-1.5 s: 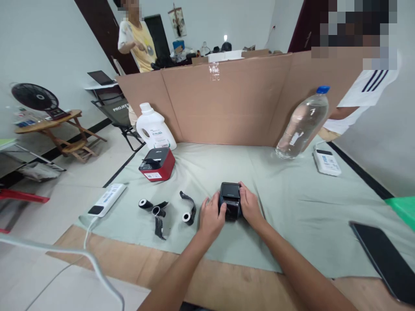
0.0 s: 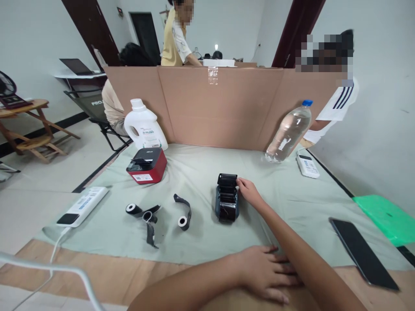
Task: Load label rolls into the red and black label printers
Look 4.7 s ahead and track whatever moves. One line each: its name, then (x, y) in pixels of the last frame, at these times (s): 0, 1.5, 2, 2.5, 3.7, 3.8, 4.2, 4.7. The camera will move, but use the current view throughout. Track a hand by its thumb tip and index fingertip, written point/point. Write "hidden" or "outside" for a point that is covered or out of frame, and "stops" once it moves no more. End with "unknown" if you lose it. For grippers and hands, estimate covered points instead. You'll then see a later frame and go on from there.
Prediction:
black label roll with white core: (227, 198) (217, 175) (183, 184) stops
black label roll with white core: (184, 220) (184, 220) (184, 220) (184, 222) (226, 196) (226, 196) (227, 194) (226, 192)
left hand: (288, 305)/(302, 282) (288, 304)/(298, 296) unknown
right hand: (236, 179)/(236, 188) (218, 161)/(219, 163) (173, 177)/(177, 175) (184, 229)/(185, 224) (229, 187)/(224, 190) (228, 188)/(224, 190) (230, 190)/(226, 185) (228, 190)/(226, 186)

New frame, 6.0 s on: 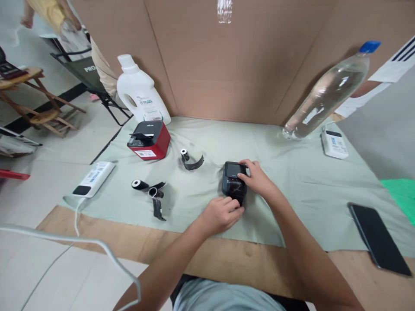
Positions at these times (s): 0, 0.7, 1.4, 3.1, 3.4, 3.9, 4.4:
black label printer: (234, 181) (230, 177) (306, 164) (309, 165) stops
red label printer with black lid: (149, 140) (149, 140) (149, 140) (150, 141) (154, 138) (236, 153) (235, 161)
left hand: (240, 213)/(242, 210) (241, 222)/(241, 222) (240, 218)/(241, 219) (134, 138)/(135, 137) (140, 136)/(139, 131) (221, 158)/(219, 146) (221, 172)/(220, 161)
right hand: (239, 174)/(238, 165) (224, 187)/(231, 164) (297, 163)/(311, 153) (150, 153)/(163, 136) (156, 151)/(161, 135) (231, 170)/(248, 147) (231, 180)/(248, 155)

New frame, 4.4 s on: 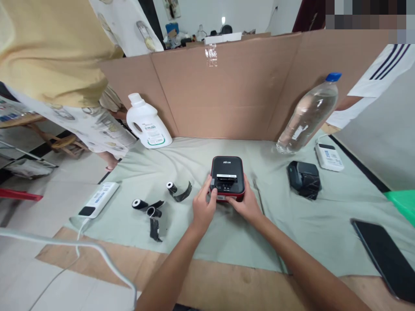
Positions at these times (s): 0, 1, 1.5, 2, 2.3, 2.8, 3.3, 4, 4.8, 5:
red label printer with black lid: (228, 178) (227, 177) (221, 177) (221, 174) (220, 172) (221, 174) (217, 186) (226, 177) stops
black label roll with white core: hidden (228, 175) (221, 174) (146, 182) (154, 183) (157, 188) stops
black label roll with white core: (139, 205) (139, 205) (139, 205) (139, 205) (139, 205) (134, 205) (183, 164) (223, 174) (229, 182) (226, 184)
left hand: (214, 190)/(214, 178) (212, 195)/(214, 187) (212, 198)/(213, 187) unknown
right hand: (226, 196)/(241, 171) (231, 169)/(226, 170) (218, 167)/(214, 162) (145, 176)/(138, 174) (155, 184)/(151, 182) (125, 210)/(135, 203) (192, 164)/(197, 157) (231, 167)/(233, 163) (235, 167)/(233, 168) (242, 158)/(242, 159)

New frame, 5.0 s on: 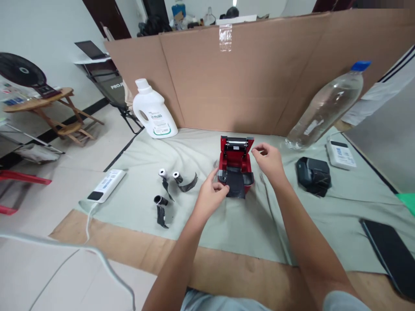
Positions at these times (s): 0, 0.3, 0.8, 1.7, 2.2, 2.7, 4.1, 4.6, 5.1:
red label printer with black lid: (235, 168) (236, 167) (235, 170) (235, 171) (236, 171) (236, 171) (211, 145) (160, 144) (159, 144)
left hand: (230, 186)/(218, 168) (232, 190)/(218, 173) (231, 190)/(218, 168) (234, 185)/(217, 159) (230, 190)/(222, 165) (229, 190)/(224, 166) (192, 143)/(196, 136) (145, 142)/(146, 137) (140, 140)/(142, 140)
right hand: (252, 151)/(251, 152) (250, 143)/(253, 144) (249, 166)/(250, 155) (251, 156)/(249, 152) (248, 168)/(247, 158) (247, 169)/(247, 157) (210, 165)/(225, 133) unknown

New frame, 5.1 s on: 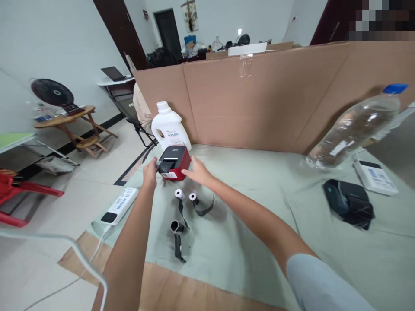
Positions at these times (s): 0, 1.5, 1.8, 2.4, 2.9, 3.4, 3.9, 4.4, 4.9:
black label printer: (348, 203) (254, 204) stops
left hand: (156, 160)/(157, 158) (231, 217)/(235, 207) (234, 205)/(241, 192) (231, 206)/(239, 196) (231, 205)/(239, 196) (231, 206)/(238, 196) (233, 205)/(242, 195) (238, 201)/(241, 193) (240, 200)/(241, 189)
right hand: (181, 171)/(188, 156) (256, 188)/(260, 177) (266, 198)/(262, 188) (267, 202)/(260, 193) stops

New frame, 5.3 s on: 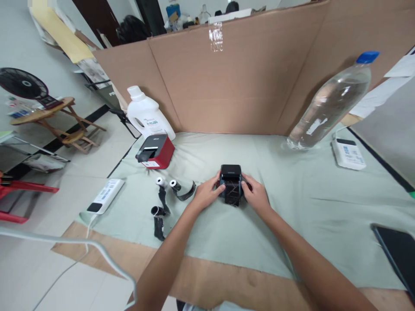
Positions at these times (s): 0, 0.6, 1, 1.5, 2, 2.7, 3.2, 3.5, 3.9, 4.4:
black label roll with white core: hidden (231, 184) (231, 184) (231, 184) (231, 184) (231, 184) (230, 181) (232, 171) (190, 158) (181, 164)
left hand: (223, 184)/(221, 170) (225, 176)/(220, 165) (224, 182)/(223, 172) (221, 182)/(224, 174) (218, 179)/(221, 174) (222, 182)/(224, 177) (219, 180)/(225, 177) (217, 179)/(224, 177) (219, 180)/(224, 182) (222, 183)/(226, 182)
right hand: (243, 181)/(238, 173) (242, 181)/(238, 174) (240, 188)/(238, 181) (245, 184)/(242, 183) (239, 179)/(236, 179) (236, 180)/(232, 180) (237, 178)/(234, 172) (231, 162)/(232, 161) (183, 152)/(187, 148) (171, 158)/(177, 154)

